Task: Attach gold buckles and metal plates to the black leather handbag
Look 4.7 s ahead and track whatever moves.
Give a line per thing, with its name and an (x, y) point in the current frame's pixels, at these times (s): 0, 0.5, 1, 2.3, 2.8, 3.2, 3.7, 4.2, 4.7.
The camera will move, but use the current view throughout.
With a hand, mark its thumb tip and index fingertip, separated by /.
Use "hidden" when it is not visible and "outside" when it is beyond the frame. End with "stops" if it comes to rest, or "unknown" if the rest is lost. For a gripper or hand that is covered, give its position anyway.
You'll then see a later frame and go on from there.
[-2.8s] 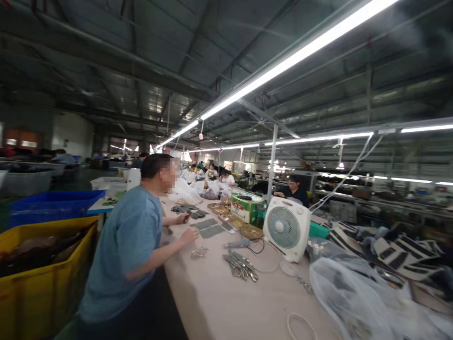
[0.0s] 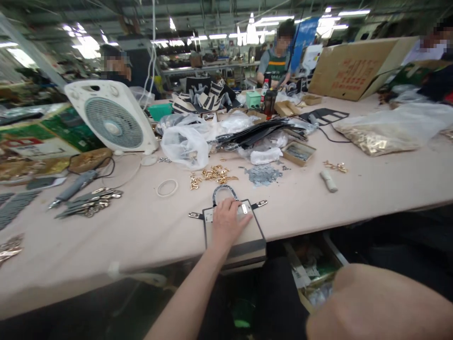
left hand: (249, 214)/(243, 204) (250, 215)/(243, 204) (246, 215)/(241, 205) (243, 214)/(240, 205) (245, 215)/(241, 206) (245, 213)/(242, 205) (245, 213)/(241, 204) (235, 224)/(229, 206) (232, 222)/(225, 210)

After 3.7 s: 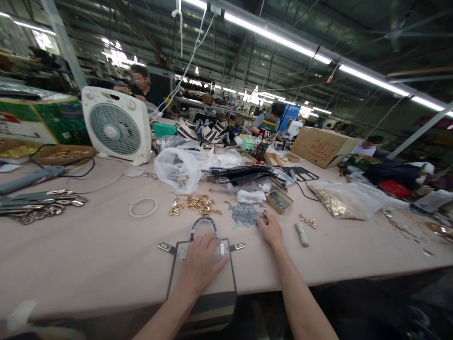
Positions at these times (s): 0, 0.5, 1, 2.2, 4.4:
left hand: (224, 256)/(223, 244) (211, 267)/(210, 245) (208, 264)/(205, 248) stops
right hand: (260, 218)/(262, 214) (258, 220)/(259, 217) (262, 218)/(261, 216) (241, 218)/(240, 215) (266, 213)/(266, 211)

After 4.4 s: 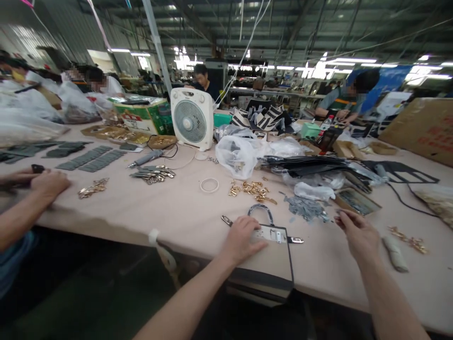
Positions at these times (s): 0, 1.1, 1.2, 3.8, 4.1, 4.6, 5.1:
small silver metal plate: (335, 217) (262, 229) (260, 231) (267, 232) stops
small silver metal plate: hidden hidden hidden hidden (249, 220) (246, 224) (240, 228)
left hand: (266, 245)/(262, 229) (267, 242)/(261, 229) (267, 242)/(261, 229) (246, 241)/(245, 230) (244, 238)/(242, 232) (246, 241)/(242, 232) (247, 242)/(239, 233)
right hand: (337, 211)/(335, 209) (262, 232)/(258, 232) (263, 232)/(259, 231) unknown

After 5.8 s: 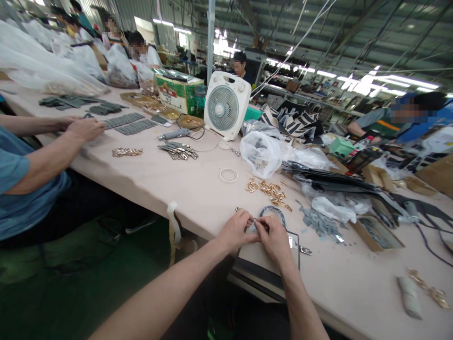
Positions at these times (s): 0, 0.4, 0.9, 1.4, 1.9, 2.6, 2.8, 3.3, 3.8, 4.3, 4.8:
grey wrapped cylindrical pressing tool: (410, 297) (410, 297) (410, 297) (417, 289) (395, 275) (319, 249) (314, 249) (307, 235) (320, 233) (303, 224) (318, 233)
left hand: (262, 238)/(255, 224) (260, 238)/(255, 225) (261, 239)/(257, 224) (266, 237)/(280, 232) (287, 251)/(296, 246) (289, 249)/(296, 245) (289, 248)/(296, 245) (289, 247)/(295, 239) (293, 254)/(294, 234) stops
right hand: (257, 222)/(256, 224) (258, 225)/(255, 224) (262, 227)/(261, 220) (399, 273)/(423, 278) (393, 268)/(394, 269) (339, 244)/(328, 250) (330, 243)/(321, 252) (314, 223)/(307, 234) (328, 218)/(321, 226) (305, 203)/(303, 211) (326, 219)/(318, 228)

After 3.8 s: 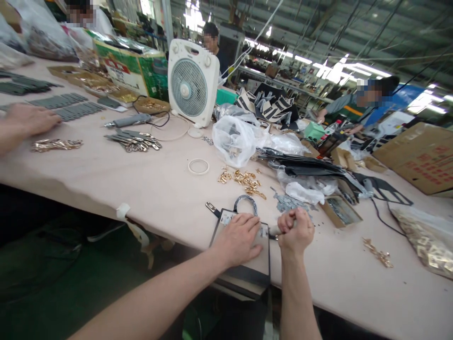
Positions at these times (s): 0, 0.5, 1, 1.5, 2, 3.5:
grey wrapped cylindrical pressing tool: (285, 225) (270, 216) (283, 226) (295, 244) (306, 262) (253, 234)
left hand: (262, 247)/(264, 226) (263, 245)/(263, 223) (263, 246)/(262, 224) (264, 247)/(263, 225) (262, 243)/(254, 225) (244, 232)/(244, 231)
right hand: (295, 206)/(289, 215) (273, 192)/(272, 201) (292, 208)/(285, 218) unknown

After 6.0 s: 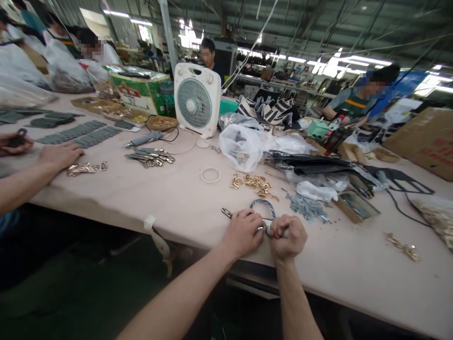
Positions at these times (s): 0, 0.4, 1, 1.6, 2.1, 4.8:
grey wrapped cylindrical pressing tool: (278, 232) (276, 230) (275, 219) (272, 212) (274, 219) hidden
left hand: (264, 231)/(265, 228) (264, 230)/(266, 229) (263, 231)/(264, 224) (263, 231)/(264, 226) (266, 235)/(265, 225) (271, 240)/(268, 222)
right hand: (294, 221)/(284, 229) (288, 221)/(280, 229) (286, 199)/(280, 211) (276, 189)/(272, 202) (284, 198)/(278, 210) unknown

